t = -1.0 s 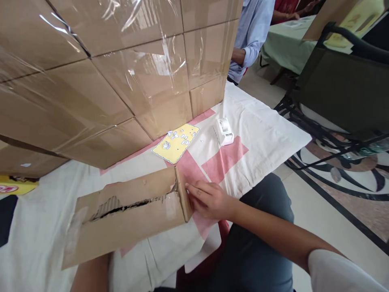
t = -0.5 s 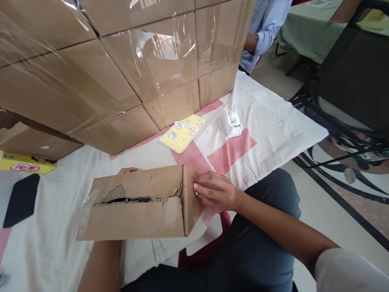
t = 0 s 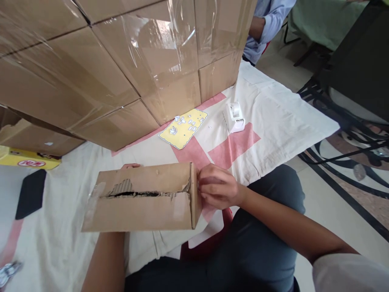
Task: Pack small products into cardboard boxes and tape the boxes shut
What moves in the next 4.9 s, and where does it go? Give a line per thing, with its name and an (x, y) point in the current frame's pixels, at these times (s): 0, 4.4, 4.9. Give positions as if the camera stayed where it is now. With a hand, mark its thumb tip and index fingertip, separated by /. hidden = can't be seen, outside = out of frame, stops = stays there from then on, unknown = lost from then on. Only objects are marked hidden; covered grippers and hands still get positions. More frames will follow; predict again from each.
cardboard box with torn top seam: (141, 197) (156, 195) (151, 194)
right hand: (202, 194)/(201, 196) (194, 211)/(186, 190) (190, 243)/(192, 173)

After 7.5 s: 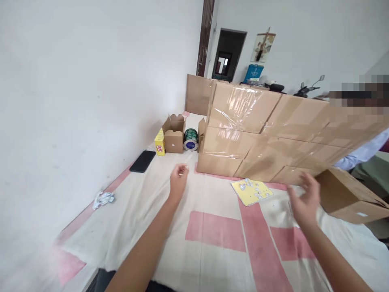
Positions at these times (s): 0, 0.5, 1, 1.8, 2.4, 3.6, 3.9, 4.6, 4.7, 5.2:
cardboard box with notched flaps: (174, 135) (174, 135) (165, 132) (264, 220) (257, 221) (274, 230) (279, 228) (283, 243) stops
yellow snack box: (160, 143) (159, 140) (149, 139) (215, 187) (207, 187) (211, 188) (211, 189) (210, 189) stops
left hand: (186, 169)/(186, 167) (167, 149)/(155, 140) (157, 145)/(149, 140) (222, 195)/(218, 181) (216, 197)/(213, 185) (219, 199)/(216, 188) unknown
right hand: (288, 185)/(303, 173) (176, 141)/(188, 133) (165, 144)/(172, 137) (247, 238)/(247, 248) (231, 252)/(234, 258) (238, 244)/(240, 255) (235, 244)/(237, 254) unknown

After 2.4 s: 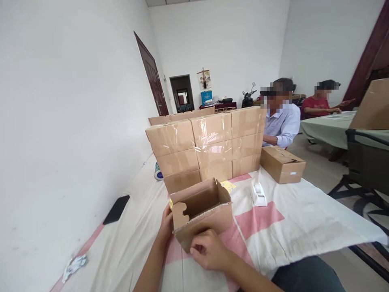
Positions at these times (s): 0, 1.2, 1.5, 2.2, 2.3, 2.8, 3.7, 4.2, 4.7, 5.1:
cardboard box with notched flaps: (202, 214) (206, 214) (206, 211) (203, 219) (203, 219) (203, 219) (212, 228) (215, 229) (216, 236) (214, 227)
yellow snack box: (171, 205) (174, 205) (173, 205) (172, 206) (172, 207) (172, 208) (201, 198) (201, 193) (214, 208) (207, 188)
right hand: (193, 252)/(197, 256) (195, 241)/(199, 251) (191, 242)/(195, 251) outside outside (213, 221)/(218, 221) (226, 214)/(227, 189) (230, 211)/(230, 183) (235, 221)/(230, 215) (230, 218)/(237, 222)

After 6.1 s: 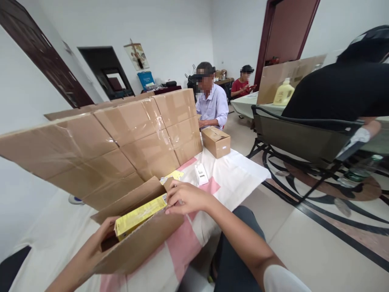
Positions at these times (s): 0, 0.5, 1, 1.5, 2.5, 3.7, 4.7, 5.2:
cardboard box with notched flaps: (140, 231) (137, 229) (131, 225) (133, 225) (141, 224) (132, 226) stops
left hand: (126, 246)/(125, 228) (124, 240)/(129, 220) (56, 275)/(102, 233) (107, 244)/(103, 211) (144, 236)/(139, 217) (148, 247)/(138, 219) (147, 244)/(137, 221) (147, 243)/(139, 221)
right hand: (164, 218)/(171, 214) (163, 216)/(169, 215) (155, 216)/(152, 209) (155, 207)/(152, 180) (202, 169)/(203, 174) (199, 171)/(201, 173) stops

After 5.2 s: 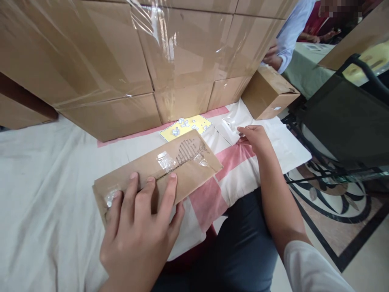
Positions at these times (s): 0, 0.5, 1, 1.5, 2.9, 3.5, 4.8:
right hand: (236, 129)/(244, 135) (237, 130)/(251, 134) (237, 131)/(243, 138) (236, 130)/(244, 138) (237, 132)/(245, 140) (239, 133)/(245, 139) (244, 131)/(248, 142)

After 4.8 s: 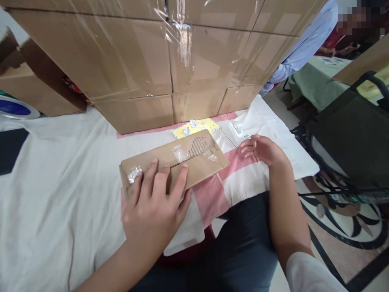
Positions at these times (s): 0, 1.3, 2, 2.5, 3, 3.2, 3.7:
cardboard box with notched flaps: (174, 166) (178, 183) (182, 180) (175, 177) (173, 177) (173, 175) (175, 181)
left hand: (185, 187)/(183, 166) (183, 269)/(189, 271) (124, 229)/(112, 240) (132, 186)/(125, 182) (136, 179)/(136, 156) (140, 165)/(134, 153) (137, 198)/(128, 164)
right hand: (252, 135)/(255, 146) (179, 255)/(189, 236) (205, 194)/(198, 173) (204, 195)/(196, 174) (204, 197)/(197, 175) (203, 197)/(197, 176) (222, 179)/(208, 167)

